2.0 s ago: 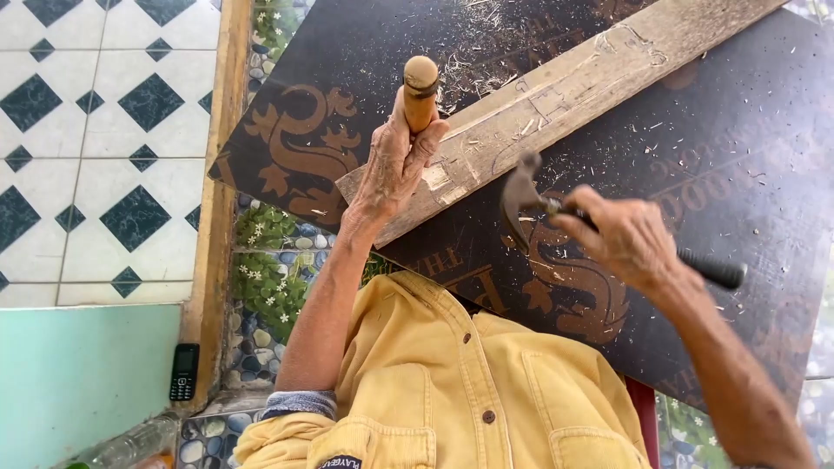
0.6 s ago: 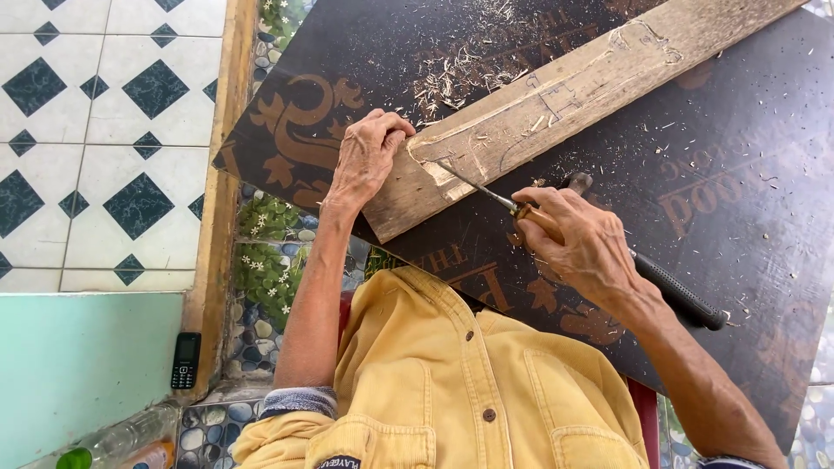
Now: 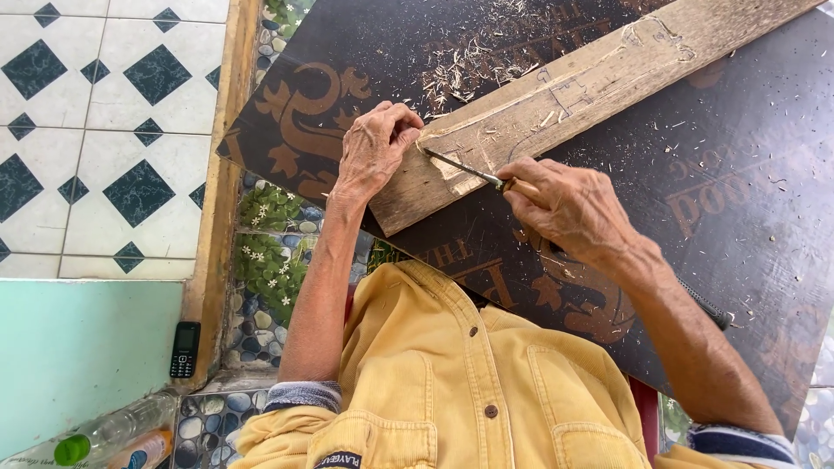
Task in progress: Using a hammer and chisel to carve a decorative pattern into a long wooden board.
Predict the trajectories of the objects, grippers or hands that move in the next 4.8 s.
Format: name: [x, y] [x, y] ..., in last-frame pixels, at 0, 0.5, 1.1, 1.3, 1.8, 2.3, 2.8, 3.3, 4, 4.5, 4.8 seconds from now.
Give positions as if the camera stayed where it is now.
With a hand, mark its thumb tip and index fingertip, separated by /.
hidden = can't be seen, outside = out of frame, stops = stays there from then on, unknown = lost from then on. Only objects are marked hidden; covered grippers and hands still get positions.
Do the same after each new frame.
wooden-handled chisel: [500, 184] [520, 199] [507, 198] [500, 202] [518, 225] [518, 226] [516, 226] [498, 213] [513, 216] stops
left hand: [417, 130]/[421, 129] [414, 126]/[420, 130] [407, 122]/[415, 125] [399, 125]/[417, 129] [413, 154]/[421, 150] [407, 150]/[421, 152] [397, 141]/[412, 125] [393, 138]/[400, 139] [387, 143]/[398, 146] stops
right hand: [511, 191]/[503, 180] [530, 211]/[524, 189] [513, 208]/[510, 190] [509, 209]/[504, 192] [523, 240]/[523, 216] [522, 240]/[525, 219] [520, 240]/[523, 219] [505, 227]/[498, 205] [517, 231]/[517, 208] stops

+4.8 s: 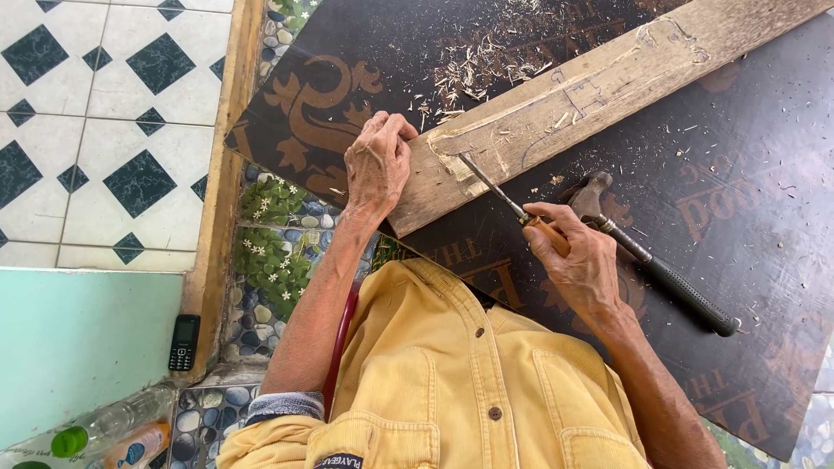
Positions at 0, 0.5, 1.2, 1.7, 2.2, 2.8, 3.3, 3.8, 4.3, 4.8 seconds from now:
wooden-handled chisel: [524, 218] [514, 215] [506, 208] [501, 216] [500, 204] [496, 190] [509, 184] [518, 245] [532, 237] [545, 230]
left hand: [397, 140]/[409, 142] [396, 141]/[408, 144] [395, 139]/[406, 141] [394, 138]/[403, 138] [397, 139]/[407, 141] [394, 139]/[406, 140] [395, 139]/[407, 139] [401, 143]/[426, 137] [438, 179]/[439, 139] [443, 191]/[442, 149]
right hand: [530, 231]/[530, 209] [518, 226]/[517, 206] [524, 227]/[510, 213] [506, 230]/[501, 211] [506, 220]/[499, 198] [508, 205]/[501, 186] [526, 211]/[515, 188] [520, 266]/[523, 239] [533, 254]/[538, 229] [547, 246]/[552, 222]

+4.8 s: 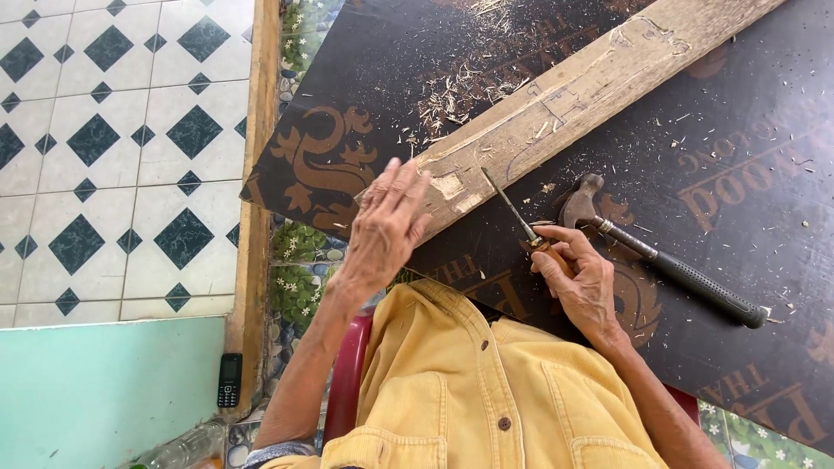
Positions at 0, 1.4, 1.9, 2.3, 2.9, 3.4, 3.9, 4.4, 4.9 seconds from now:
wooden-handled chisel: [533, 238] [498, 213] [511, 213] [495, 223] [501, 230] [504, 225] [499, 234] [496, 222] [498, 243]
left hand: [430, 214]/[426, 175] [404, 171]/[406, 164] [404, 171]/[406, 165] [401, 171]/[404, 164] [391, 171]/[405, 166] [392, 171]/[405, 166] [392, 171]/[405, 166] [393, 171]/[406, 166] [393, 172]/[406, 157]
right hand: [536, 254]/[539, 230] [515, 227]/[502, 212] [520, 229]/[514, 207] [506, 239]/[497, 220] [511, 245]/[503, 224] [509, 235]/[503, 213] [505, 248]/[500, 225] [501, 233]/[497, 213] [502, 258]/[498, 235]

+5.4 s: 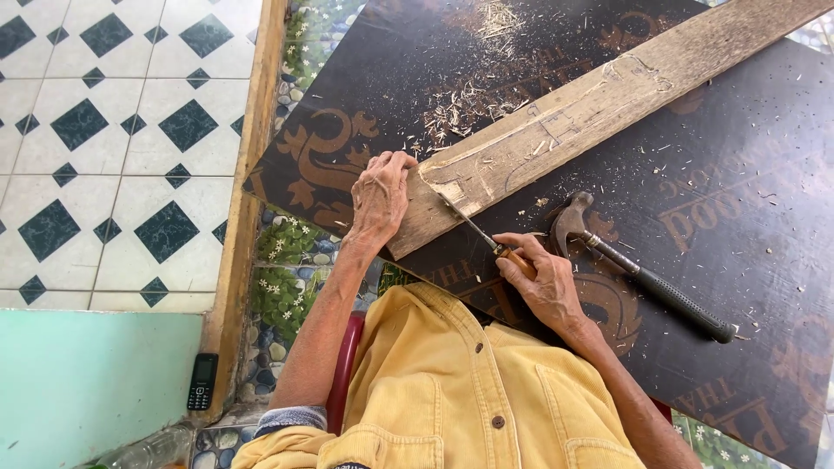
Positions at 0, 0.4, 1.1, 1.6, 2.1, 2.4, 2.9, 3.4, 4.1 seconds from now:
wooden-handled chisel: [496, 248] [496, 248] [495, 246] [488, 243] [494, 243] [492, 237] [493, 234] [491, 231] [497, 237]
left hand: [400, 173]/[411, 169] [402, 175]/[420, 173] [408, 169]/[417, 167] [403, 169]/[414, 168] [399, 169]/[414, 170] [399, 169]/[414, 169] [399, 168]/[414, 168] [399, 167]/[413, 167] [514, 251]/[525, 240]
right hand: [500, 263]/[498, 239] [500, 263]/[498, 238] [502, 260]/[499, 239] [492, 259]/[486, 236] [502, 261]/[493, 236] [500, 252]/[491, 229] [503, 245]/[494, 228] [500, 246]/[487, 227] [559, 244]/[554, 204]

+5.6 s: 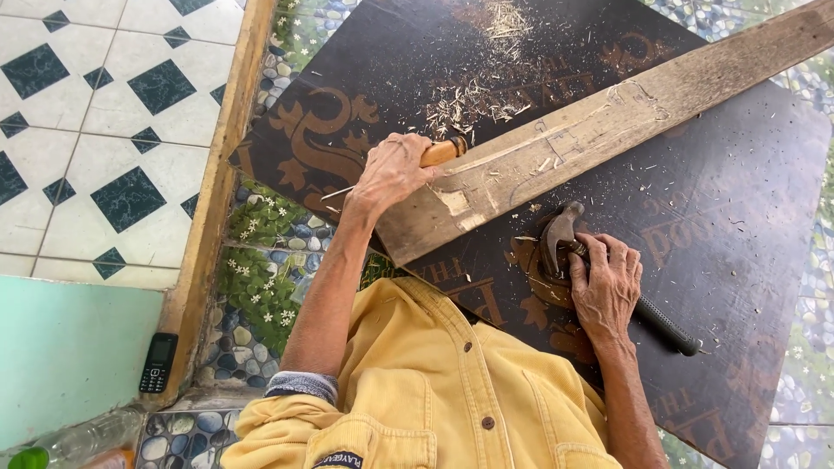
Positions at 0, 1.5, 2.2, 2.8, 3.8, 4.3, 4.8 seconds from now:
wooden-handled chisel: [407, 163] [423, 129] [447, 124] [457, 125] [478, 137] [480, 144] [481, 143]
claw hammer with black grip: [612, 280] [612, 278] [610, 276] [610, 283] [648, 109] [611, 206] [609, 204]
long wooden board: [582, 135] [568, 146] stops
left hand: [437, 175]/[427, 166] [442, 111]/[443, 129] [477, 122]/[473, 125] [490, 125]/[480, 133] [512, 137]/[500, 139] [516, 143]/[489, 158] [517, 145]/[498, 150]
right hand: [574, 255]/[579, 237] [575, 251]/[584, 234] [577, 250]/[584, 233] [575, 252]/[585, 246] [632, 39]/[632, 35] [604, 186]/[577, 184] [589, 213]/[595, 208]

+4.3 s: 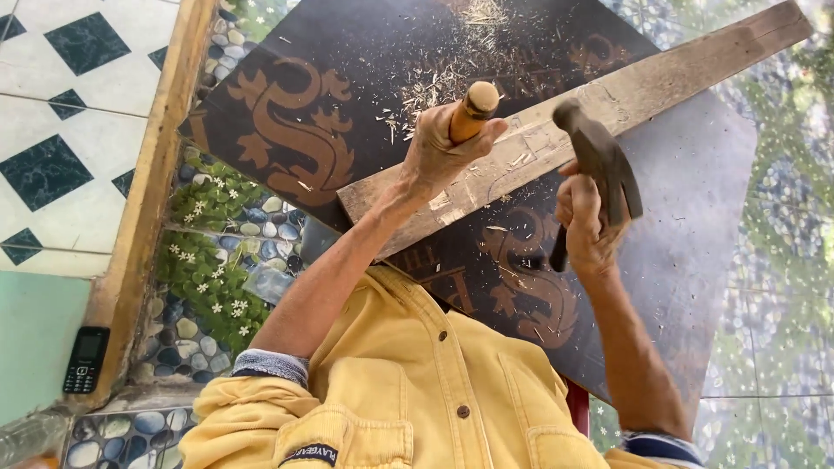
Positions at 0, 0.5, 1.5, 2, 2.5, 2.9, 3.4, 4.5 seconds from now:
wooden-handled chisel: [463, 128] [463, 127] [458, 121] [456, 113] [449, 107] [495, 101] [504, 93] [496, 96]
claw hammer with black grip: [589, 195] [585, 194] [683, 99] [629, 82] [627, 91] [658, 103] [623, 140] [619, 131]
left hand: [499, 129]/[472, 143] [500, 131]/[480, 136] [492, 121]/[480, 118] [491, 109]/[477, 120] [485, 109]/[475, 112] [527, 109]/[513, 116] [532, 100]/[511, 113] [526, 106]/[503, 116]
right hand: [584, 176]/[557, 173] [566, 203]/[572, 198] [670, 108]/[660, 113] [631, 75]/[624, 84] [628, 108]/[617, 93] [651, 113]/[635, 105] [622, 156]/[608, 148] [617, 142]/[607, 149]

